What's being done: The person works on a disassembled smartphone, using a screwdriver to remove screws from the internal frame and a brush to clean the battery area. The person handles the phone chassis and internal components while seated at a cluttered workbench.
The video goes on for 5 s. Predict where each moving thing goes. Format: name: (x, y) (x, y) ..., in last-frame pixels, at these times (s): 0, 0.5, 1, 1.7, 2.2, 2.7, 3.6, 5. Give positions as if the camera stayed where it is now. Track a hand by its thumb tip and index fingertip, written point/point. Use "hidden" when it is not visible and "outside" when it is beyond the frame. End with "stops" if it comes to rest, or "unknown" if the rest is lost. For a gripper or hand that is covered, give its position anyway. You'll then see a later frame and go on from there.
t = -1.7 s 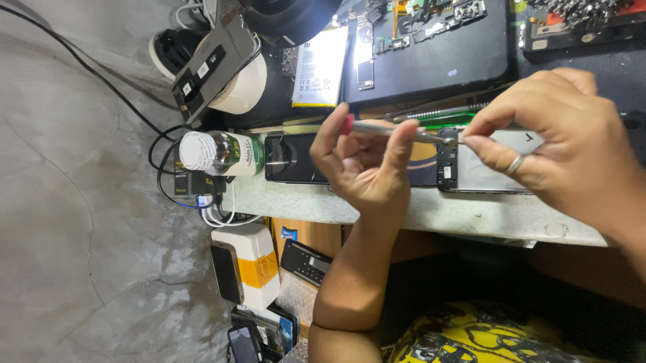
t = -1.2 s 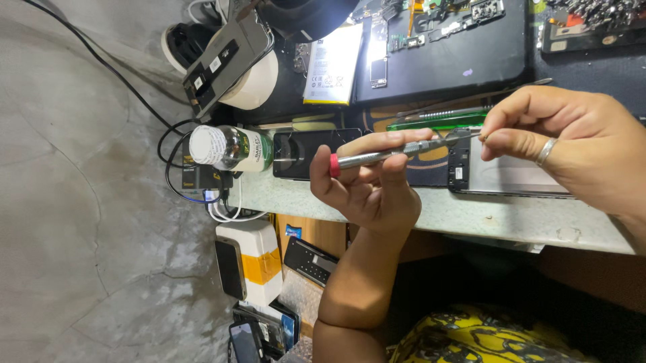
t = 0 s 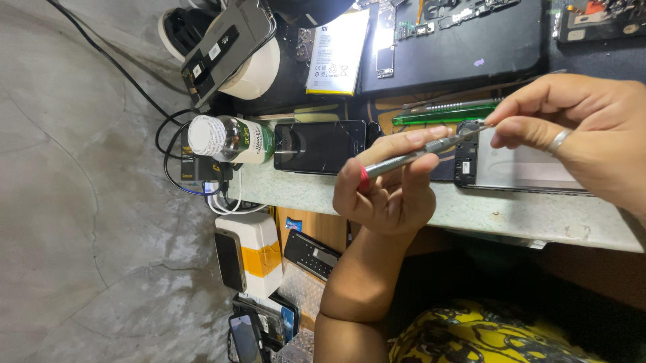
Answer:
silver precision screwdriver with red cap: (416, 155) (446, 118) (457, 112) (462, 107) (451, 113) (441, 119) (436, 125) (458, 116)
left hand: (427, 162)/(349, 156) (461, 121)/(423, 103) (470, 114)/(440, 97) (476, 105)/(449, 87) (468, 115)/(428, 97) (460, 124)/(409, 105) (455, 131)/(398, 113) (476, 116)/(445, 101)
right hand: (504, 125)/(497, 118) (532, 97)/(520, 81) (530, 97)/(519, 84) (496, 135)/(489, 115) (493, 138)/(482, 116) (499, 131)/(488, 126) (498, 132)/(487, 129) (498, 135)/(488, 121)

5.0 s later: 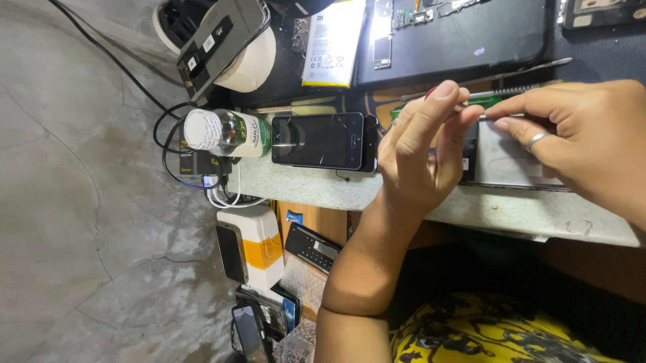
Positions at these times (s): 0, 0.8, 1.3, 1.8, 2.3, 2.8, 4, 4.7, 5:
silver precision screwdriver with red cap: (456, 106) (458, 104) (459, 96) (471, 93) (461, 97) (471, 105) (398, 114) (397, 105) (407, 105)
opened smartphone chassis: (511, 157) (511, 157) (511, 157) (511, 157) (511, 157) (511, 157) (502, 152) (487, 156) (503, 152)
left hand: (476, 106)/(441, 90) (477, 104)/(444, 88) (480, 98)/(451, 73) (479, 103)/(463, 75) (473, 103)/(458, 84) (476, 106)/(463, 80) (426, 118)/(364, 99) (419, 106)/(351, 85) (427, 103)/(361, 80)
right hand: (500, 125)/(490, 110) (499, 127)/(490, 111) (501, 133)/(486, 110) (496, 132)/(486, 112) (501, 127)/(488, 107) (502, 124)/(488, 110) (504, 115)/(499, 101) (497, 144)/(479, 124) (495, 133)/(486, 112)

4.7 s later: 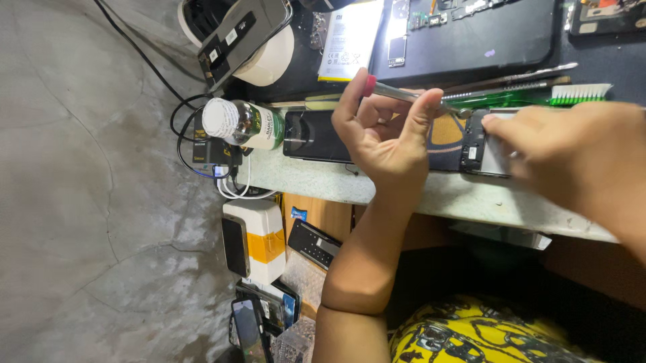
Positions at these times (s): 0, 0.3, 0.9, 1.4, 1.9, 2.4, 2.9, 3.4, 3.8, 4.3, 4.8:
silver precision screwdriver with red cap: (414, 99) (423, 100) (429, 103) (402, 105) (408, 116) (408, 116) (410, 121) (411, 129) (423, 136) (422, 134) (418, 131)
opened smartphone chassis: (499, 153) (512, 148) stops
left hand: (435, 101)/(370, 78) (443, 98)/(380, 74) (452, 105)/(384, 83) (420, 106)/(352, 91) (427, 120)/(349, 111) (431, 118)/(350, 110) (432, 122)/(348, 116) (440, 133)/(345, 129) (458, 142)/(360, 145) (454, 142)/(360, 140) (445, 138)/(363, 135)
right hand: (508, 142)/(491, 122) (507, 131)/(499, 111) (495, 128)/(497, 111) (511, 120)/(513, 114) (508, 124)/(510, 114) (507, 125)/(505, 116) (517, 114)/(504, 120) (522, 108)/(503, 123) (521, 105)/(505, 115) (522, 103)/(506, 113) (532, 87)/(508, 96)

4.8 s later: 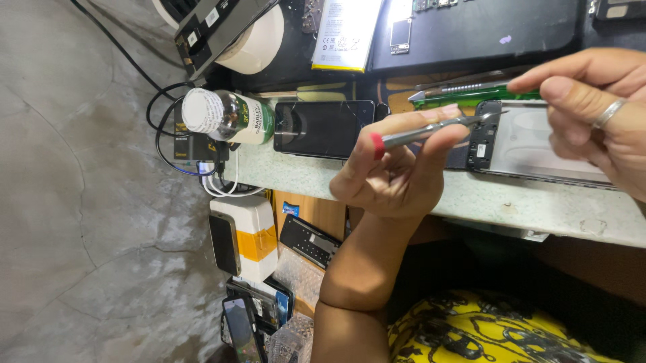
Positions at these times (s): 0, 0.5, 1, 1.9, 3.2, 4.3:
silver precision screwdriver with red cap: (431, 130) (459, 105) (473, 106) (453, 125) hidden hidden
left hand: (458, 137)/(370, 135) (502, 117)/(466, 100) (516, 119)/(489, 104) (497, 133)/(469, 122) (524, 133)/(517, 107) (487, 147)/(515, 122)
right hand: (550, 80)/(521, 90) (553, 84)/(548, 77) (544, 97)/(536, 88) (517, 124)/(501, 108) (532, 156)/(508, 129) (505, 144)/(509, 131)

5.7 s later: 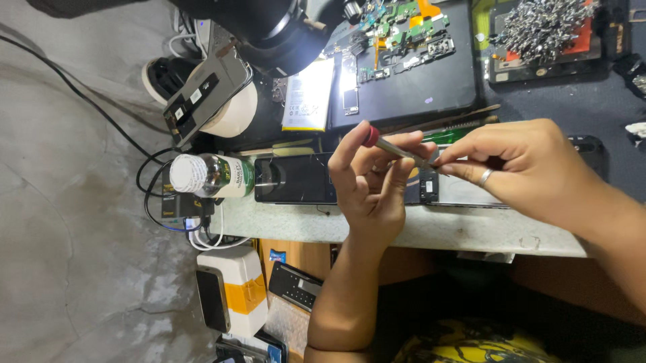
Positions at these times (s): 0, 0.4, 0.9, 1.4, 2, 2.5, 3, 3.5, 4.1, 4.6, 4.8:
silver precision screwdriver with red cap: (402, 152) (400, 153) (364, 174) (373, 174) (375, 172) (379, 176) (390, 168) (395, 171) (375, 183) (385, 187) (378, 192)
opened smartphone chassis: (466, 188) (466, 188) (466, 188) (466, 188) (466, 188) (466, 188) (466, 188) (466, 188) (455, 175) stops
left hand: (405, 160)/(365, 128) (411, 163)/(367, 134) (375, 178)/(317, 169) (384, 183)/(320, 173) (385, 182)/(322, 172) (390, 186)/(327, 178) (408, 175)/(346, 171) (412, 177)/(353, 170) (398, 184)/(357, 174) (404, 189)/(363, 182) (399, 192)/(360, 181)
right hand: (451, 171)/(443, 156) (447, 171)/(450, 170) (467, 144)/(456, 153) (465, 147)/(455, 157) (465, 156)/(455, 159) (458, 164)/(452, 158) (453, 170)/(450, 153) (449, 171)/(445, 145) (444, 204)/(430, 144) (447, 206)/(434, 145) (455, 217)/(430, 145)

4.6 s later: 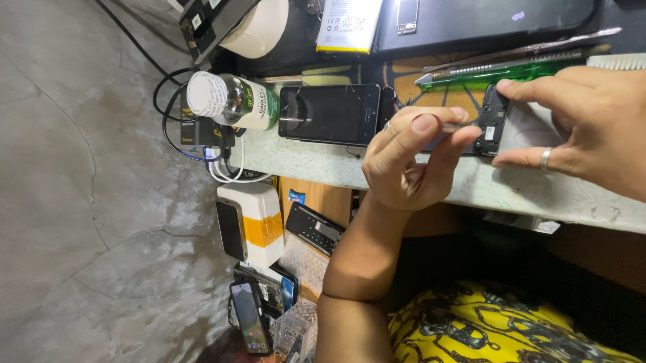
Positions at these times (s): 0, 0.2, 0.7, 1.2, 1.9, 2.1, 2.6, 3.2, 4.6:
silver precision screwdriver with red cap: (450, 127) (438, 132) (453, 140) (456, 137) (478, 133) (485, 138) hidden hidden (454, 106)
left hand: (470, 133)/(427, 116) (462, 135)/(422, 114) (476, 144)/(444, 124) (485, 144)/(459, 127) (489, 142)/(475, 113) (491, 145)/(474, 117) (506, 158)/(484, 125) (492, 152)/(487, 127) (452, 119)/(409, 85)
right hand: (504, 162)/(508, 83) (511, 175)/(501, 83) (511, 171)/(502, 83) (509, 170)/(501, 82) (513, 170)/(505, 83) (513, 168)/(503, 82) (515, 169)/(503, 84) (515, 169)/(506, 81) (515, 132)/(509, 110)

